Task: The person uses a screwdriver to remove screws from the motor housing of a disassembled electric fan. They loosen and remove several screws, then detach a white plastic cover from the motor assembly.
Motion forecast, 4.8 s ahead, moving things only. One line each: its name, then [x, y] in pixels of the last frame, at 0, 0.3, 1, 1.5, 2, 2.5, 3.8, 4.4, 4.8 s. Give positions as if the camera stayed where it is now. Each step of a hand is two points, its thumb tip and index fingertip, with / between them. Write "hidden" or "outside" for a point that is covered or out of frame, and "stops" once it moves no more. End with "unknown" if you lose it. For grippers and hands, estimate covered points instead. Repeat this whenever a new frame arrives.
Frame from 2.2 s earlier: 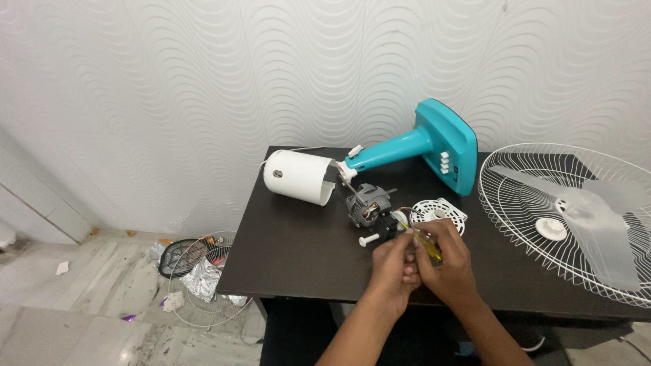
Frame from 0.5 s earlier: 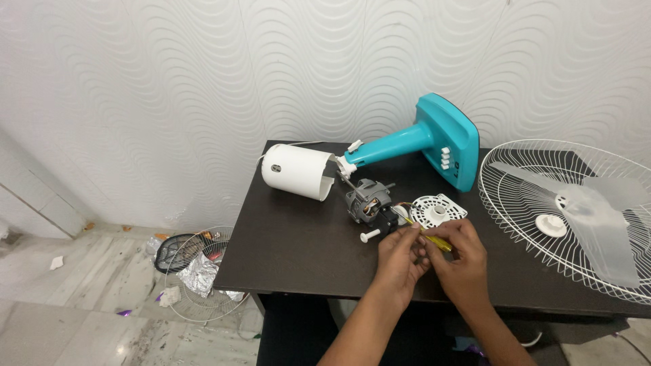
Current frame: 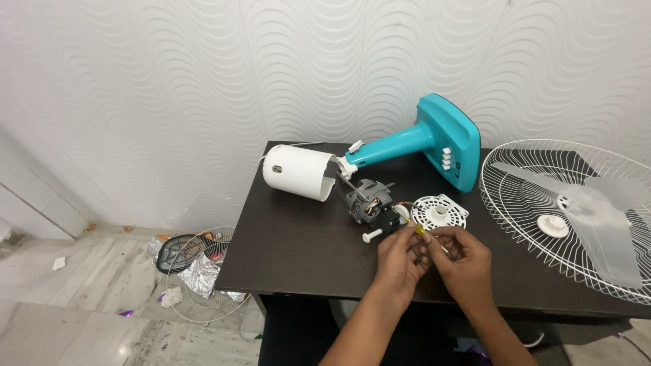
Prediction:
left hand: [411, 225]/[420, 230] [417, 226]/[423, 231] [416, 228]/[421, 233] [416, 224]/[419, 234] [390, 222]/[414, 228] [397, 221]/[411, 232] [411, 229]/[419, 235] stops

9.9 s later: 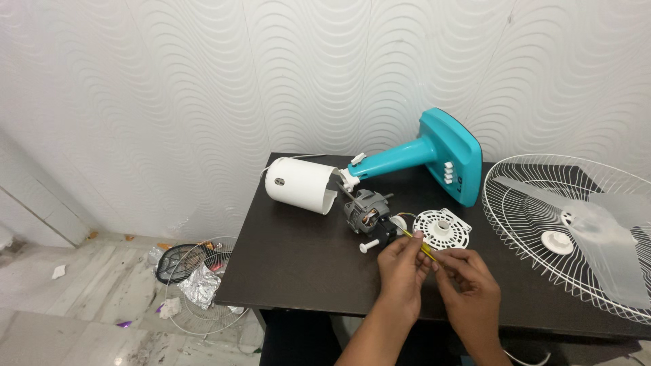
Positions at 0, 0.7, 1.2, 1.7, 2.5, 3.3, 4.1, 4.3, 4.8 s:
yellow-handled screwdriver: [424, 247] [425, 248] [423, 251] [369, 218] [361, 242] stops
left hand: [419, 233]/[427, 241] [418, 234]/[426, 238] [417, 238]/[424, 240] [387, 238]/[378, 229] [374, 246]/[362, 242] [374, 247]/[363, 243] [374, 243]/[364, 244] [374, 245]/[364, 245] [378, 247]/[361, 232]
right hand: [436, 267]/[434, 250] [433, 266]/[433, 250] [432, 264]/[432, 253] [396, 228]/[401, 213] [390, 230]/[393, 220] [391, 227]/[400, 225] [414, 267]/[421, 261] [411, 269]/[413, 254] [415, 261]/[418, 258]

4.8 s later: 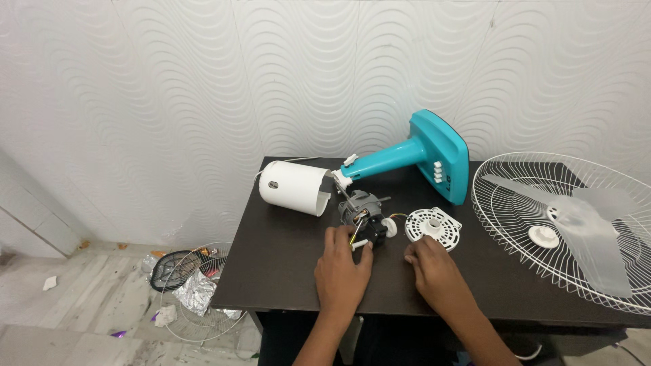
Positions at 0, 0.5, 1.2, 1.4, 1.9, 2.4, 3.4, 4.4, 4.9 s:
yellow-handled screwdriver: [354, 237] [358, 238] [409, 249] [406, 247] [398, 248] [403, 248] [404, 249] [404, 251] [395, 240]
small metal screw: hidden hidden [427, 249] [423, 250] [423, 246] [499, 215] hidden hidden hidden
left hand: [370, 245]/[352, 232] [370, 246]/[358, 232] [428, 257]/[421, 248] [423, 253]/[419, 247] [422, 249]/[414, 246] [425, 252]/[418, 248] [424, 254]/[417, 250] [425, 255]/[418, 250] [403, 236]/[411, 245]
right hand: [406, 258]/[409, 255] [413, 260]/[408, 252] [429, 250]/[429, 241] [426, 253]/[425, 245] [424, 259]/[418, 237] [506, 221]/[503, 216] [518, 238]/[513, 234] [515, 238]/[512, 236] [443, 241]/[441, 231]

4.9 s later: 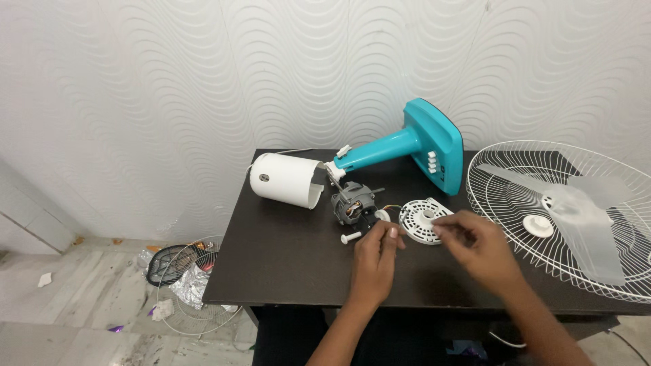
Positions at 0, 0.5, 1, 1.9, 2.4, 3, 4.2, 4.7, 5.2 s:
left hand: [395, 229]/[404, 238] [385, 224]/[377, 220] [359, 224]/[353, 217] [358, 228]/[354, 222] [358, 229]/[340, 213] [358, 214]/[338, 197] [352, 215]/[339, 193] stops
right hand: [436, 233]/[434, 222] [380, 258]/[378, 235] [397, 245]/[389, 229] [395, 236]/[388, 232] [393, 237]/[392, 226] [393, 236]/[392, 231] [397, 244]/[384, 223] [379, 242]/[382, 229] [388, 247]/[380, 225]

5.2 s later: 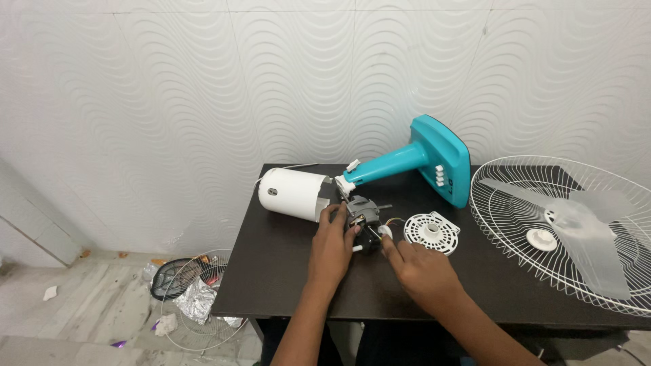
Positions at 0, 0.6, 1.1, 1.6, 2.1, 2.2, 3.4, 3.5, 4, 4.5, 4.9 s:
yellow-handled screwdriver: [381, 238] [386, 242] [386, 240] [386, 241] [395, 250] stops
left hand: [357, 226]/[343, 203] [360, 219]/[343, 207] [357, 219]/[345, 204] [357, 219]/[345, 204] [356, 227]/[335, 208] [365, 237]/[357, 238] [391, 240]/[397, 247] stops
right hand: [393, 259]/[385, 237] [392, 244]/[382, 259] [391, 244]/[389, 256] [387, 254]/[391, 241] [400, 259]/[400, 247] [401, 258]/[401, 247] [408, 261]/[408, 248] [407, 261]/[409, 247] [402, 266]/[402, 250] stops

